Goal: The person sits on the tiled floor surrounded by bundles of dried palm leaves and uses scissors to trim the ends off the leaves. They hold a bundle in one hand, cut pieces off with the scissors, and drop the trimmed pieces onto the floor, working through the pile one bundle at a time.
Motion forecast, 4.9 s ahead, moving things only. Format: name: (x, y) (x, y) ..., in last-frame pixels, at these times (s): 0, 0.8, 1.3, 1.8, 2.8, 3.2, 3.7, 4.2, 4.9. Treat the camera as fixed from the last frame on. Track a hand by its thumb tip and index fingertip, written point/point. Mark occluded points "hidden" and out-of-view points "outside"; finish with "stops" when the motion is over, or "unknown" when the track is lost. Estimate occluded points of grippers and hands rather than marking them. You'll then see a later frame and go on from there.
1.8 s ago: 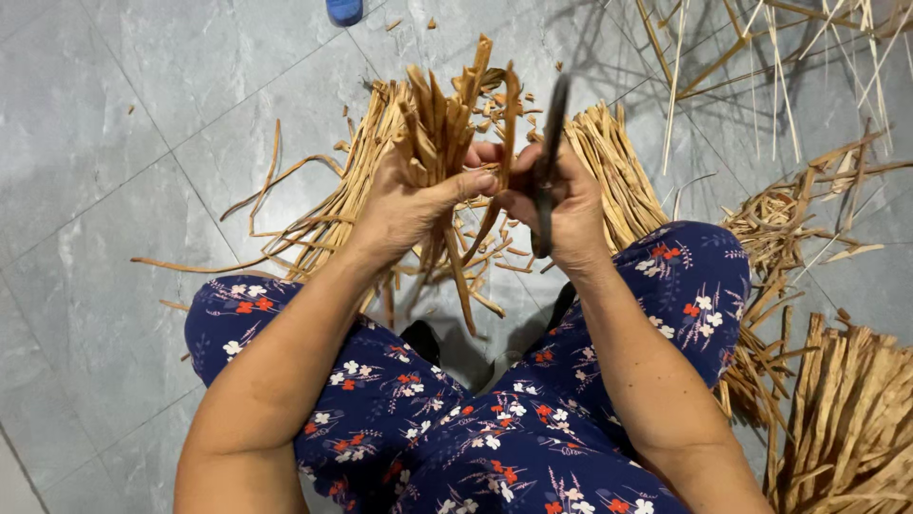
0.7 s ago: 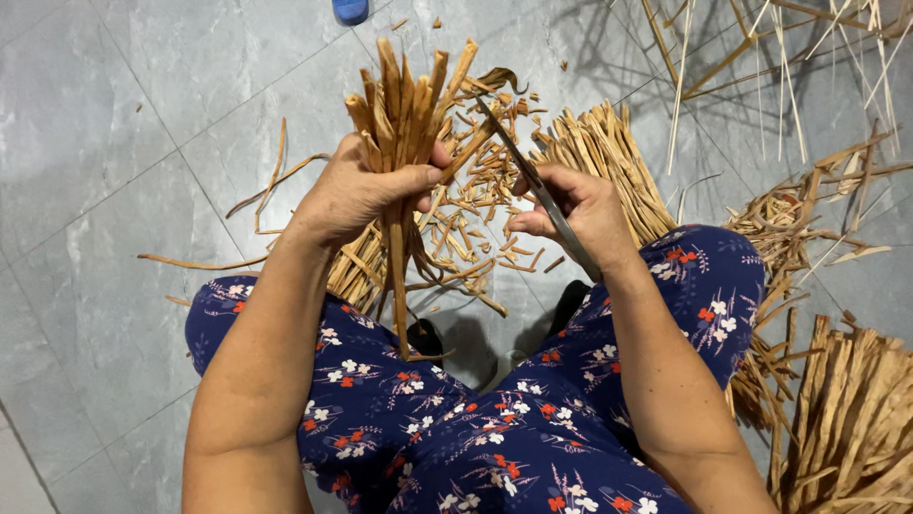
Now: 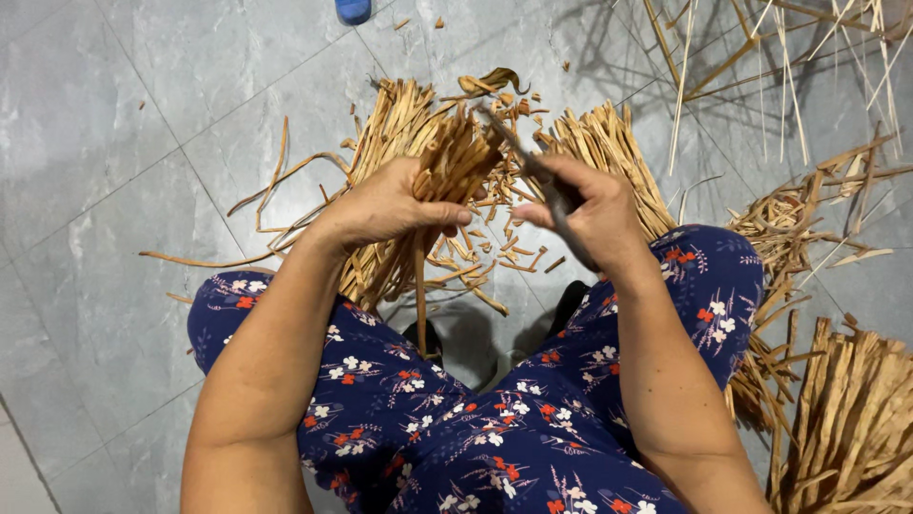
black metal scissors: (539, 178) (596, 143) (602, 142) (510, 190) (490, 190) (457, 240) (446, 252) (430, 250) (509, 176)
bundle of dried palm leaves: (442, 183) (432, 152) (381, 102) (455, 121) (394, 220) (414, 216) (432, 223) (434, 191) (363, 147)
left hand: (469, 218)/(467, 206) (472, 149)/(459, 135) (371, 32)/(393, 51) (461, 66)/(484, 95) (358, 111)/(360, 113) (449, 152)/(454, 145) (464, 179)/(469, 174) (462, 178)/(456, 158) (385, 142)/(376, 132)
right hand: (515, 211)/(533, 162) (540, 183)/(559, 136) (544, 168)/(580, 125) (458, 189)/(499, 127) (494, 190)/(499, 165) (447, 236)/(450, 209) (451, 238)/(450, 218) (445, 235)/(435, 215) (480, 217)/(516, 153)

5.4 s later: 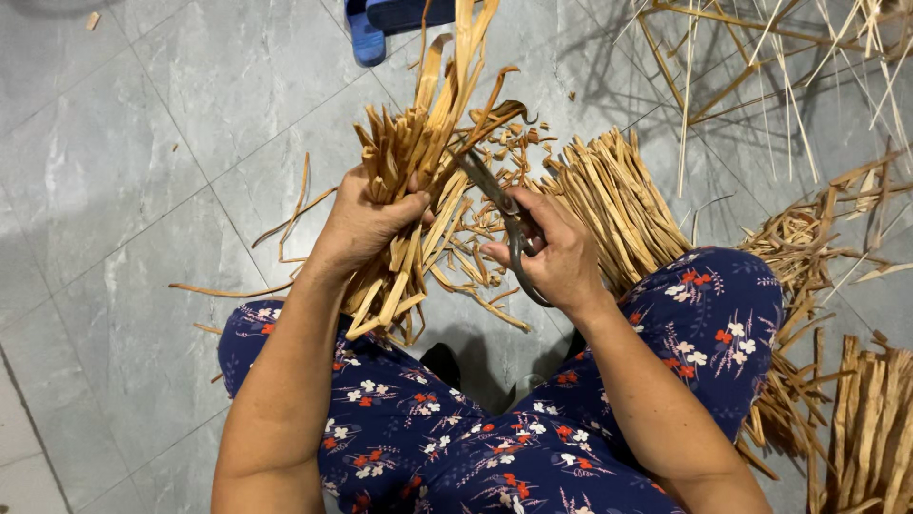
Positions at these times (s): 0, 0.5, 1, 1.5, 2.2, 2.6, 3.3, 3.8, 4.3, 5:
black metal scissors: (506, 214) (527, 216) (529, 218) (547, 208) (607, 185) (589, 193) (604, 199) (564, 210) (613, 179) (583, 192)
bundle of dried palm leaves: (404, 193) (393, 189) (396, 205) (425, 206) (393, 210) (386, 223) (385, 220) (405, 225) (393, 216) (391, 235)
left hand: (427, 196)/(416, 188) (412, 193)/(405, 186) (408, 224)/(396, 210) (412, 236)/(424, 208) (383, 249)/(391, 206) (372, 260)/(379, 218) (370, 253)/(379, 224) (387, 256)/(401, 231) (369, 248)/(371, 230) (375, 275)/(397, 231)
right hand: (483, 250)/(510, 191) (493, 243)/(517, 193) (498, 248)/(513, 202) (520, 232)/(532, 195) (572, 206)/(580, 174) (562, 212)/(564, 180) (570, 222)/(572, 193) (532, 230)/(551, 201) (577, 196)/(583, 184) (560, 207)/(559, 198)

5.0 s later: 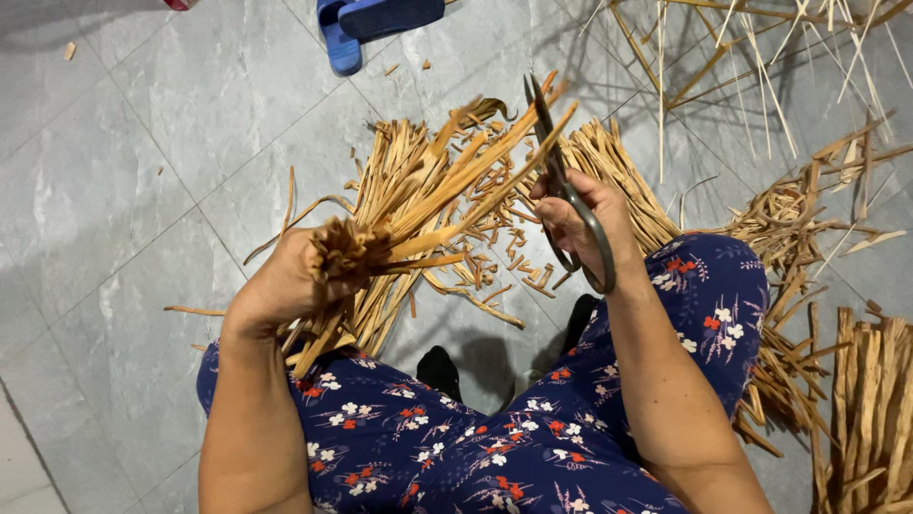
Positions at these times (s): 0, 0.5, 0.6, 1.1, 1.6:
black metal scissors: (561, 186) (551, 197) (536, 204) (526, 218) (505, 222)
bundle of dried palm leaves: (374, 243) (336, 237) (337, 236) (331, 241) (321, 250)
left hand: (361, 284)/(379, 239) (341, 263)/(325, 242) (342, 264)/(324, 247) (335, 255)/(323, 226) (312, 264)/(326, 215)
right hand: (538, 203)/(538, 194) (527, 220)/(527, 200) (509, 236)/(512, 209) (497, 241)/(504, 214) (481, 251)/(481, 227)

